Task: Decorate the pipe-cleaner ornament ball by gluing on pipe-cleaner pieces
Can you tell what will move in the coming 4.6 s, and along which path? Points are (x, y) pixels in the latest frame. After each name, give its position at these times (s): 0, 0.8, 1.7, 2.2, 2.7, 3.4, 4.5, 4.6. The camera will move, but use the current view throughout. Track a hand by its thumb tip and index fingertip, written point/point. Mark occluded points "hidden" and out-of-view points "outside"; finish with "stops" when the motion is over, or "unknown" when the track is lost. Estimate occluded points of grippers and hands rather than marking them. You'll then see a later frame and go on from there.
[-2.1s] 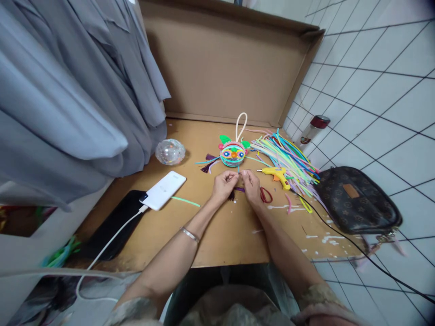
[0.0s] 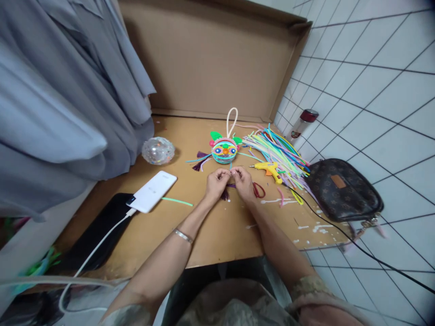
purple tassel with cord: (225, 194) hidden hidden hidden hidden hidden (227, 178) (227, 178)
right hand: (233, 171)/(231, 174) (237, 168)/(234, 171) (234, 170)/(234, 173) (235, 167)/(233, 171) (234, 169)/(233, 172) (231, 169)/(232, 171) (239, 163)/(240, 168) (239, 163)/(240, 168)

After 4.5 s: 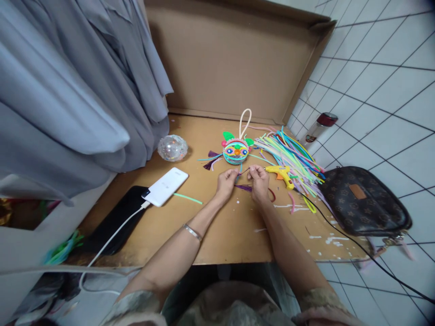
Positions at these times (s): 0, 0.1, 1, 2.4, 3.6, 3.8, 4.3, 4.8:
purple tassel with cord: (237, 178) (237, 179) (243, 180) (244, 186) (237, 185) stops
left hand: (240, 167)/(239, 176) (240, 167)/(239, 177) (235, 171)/(237, 167) (250, 179)/(245, 180) (241, 175)/(238, 177) (239, 176)/(238, 177) (242, 177)/(240, 179) (244, 176)/(240, 179)
right hand: (250, 165)/(250, 170) (250, 165)/(250, 170) (254, 168)/(254, 171) (249, 172)/(249, 175) (241, 176)/(239, 174) (241, 176)/(240, 177) (243, 177)/(239, 174) (244, 175)/(242, 177)

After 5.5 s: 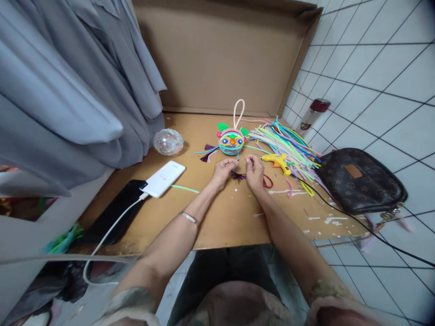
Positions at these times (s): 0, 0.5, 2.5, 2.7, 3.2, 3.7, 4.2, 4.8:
colorful pipe-cleaner ornament ball: (231, 141) (231, 141) (225, 148) (226, 147) (226, 148) stops
purple tassel with cord: (237, 176) (236, 176) (236, 202) stops
right hand: (247, 158)/(244, 161) (242, 159)/(242, 162) (236, 148)/(245, 141) (237, 148)/(246, 141) (236, 147)/(246, 141) (231, 148)/(248, 139) stops

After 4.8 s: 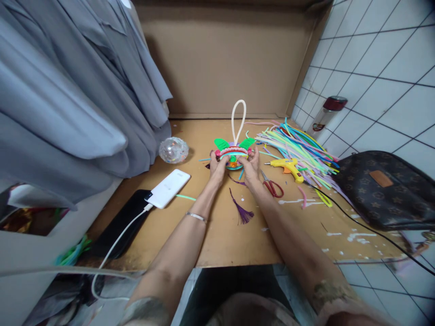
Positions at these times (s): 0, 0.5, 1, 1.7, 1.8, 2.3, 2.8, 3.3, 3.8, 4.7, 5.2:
right hand: (236, 155)/(255, 144) (236, 154)/(254, 145) (239, 155)/(251, 144) (241, 155)/(250, 147) (241, 155)/(250, 147) (244, 156)/(251, 148) (243, 156)/(251, 148) (243, 155)/(252, 148) (242, 155)/(252, 148) (243, 150)/(254, 147) (243, 149)/(253, 147)

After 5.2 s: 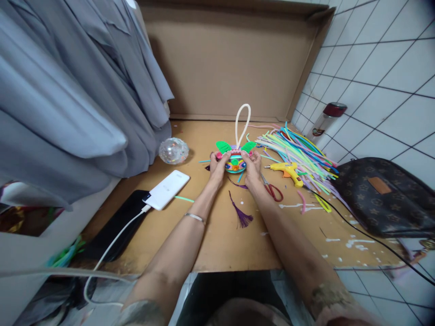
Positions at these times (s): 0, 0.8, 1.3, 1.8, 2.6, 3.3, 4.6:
colorful pipe-cleaner ornament ball: (235, 161) (234, 152) (233, 151) (234, 150) (234, 152) (235, 153) (232, 152)
left hand: (231, 151)/(221, 156) (230, 153)/(223, 148) (230, 150)/(225, 148) (230, 151)/(224, 148) (223, 151)/(221, 153) stops
right hand: (243, 151)/(253, 150) (250, 152)/(255, 150) (248, 151)/(254, 148) (243, 154)/(250, 148) (241, 155)/(245, 152) stops

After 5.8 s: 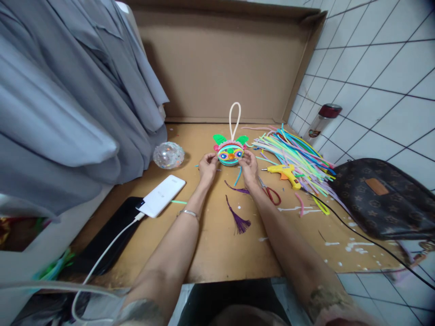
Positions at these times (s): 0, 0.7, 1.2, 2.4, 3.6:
left hand: (217, 157)/(215, 156) (216, 157)/(216, 153) (221, 157)/(219, 153) (217, 158)/(217, 154) (229, 168)/(230, 167)

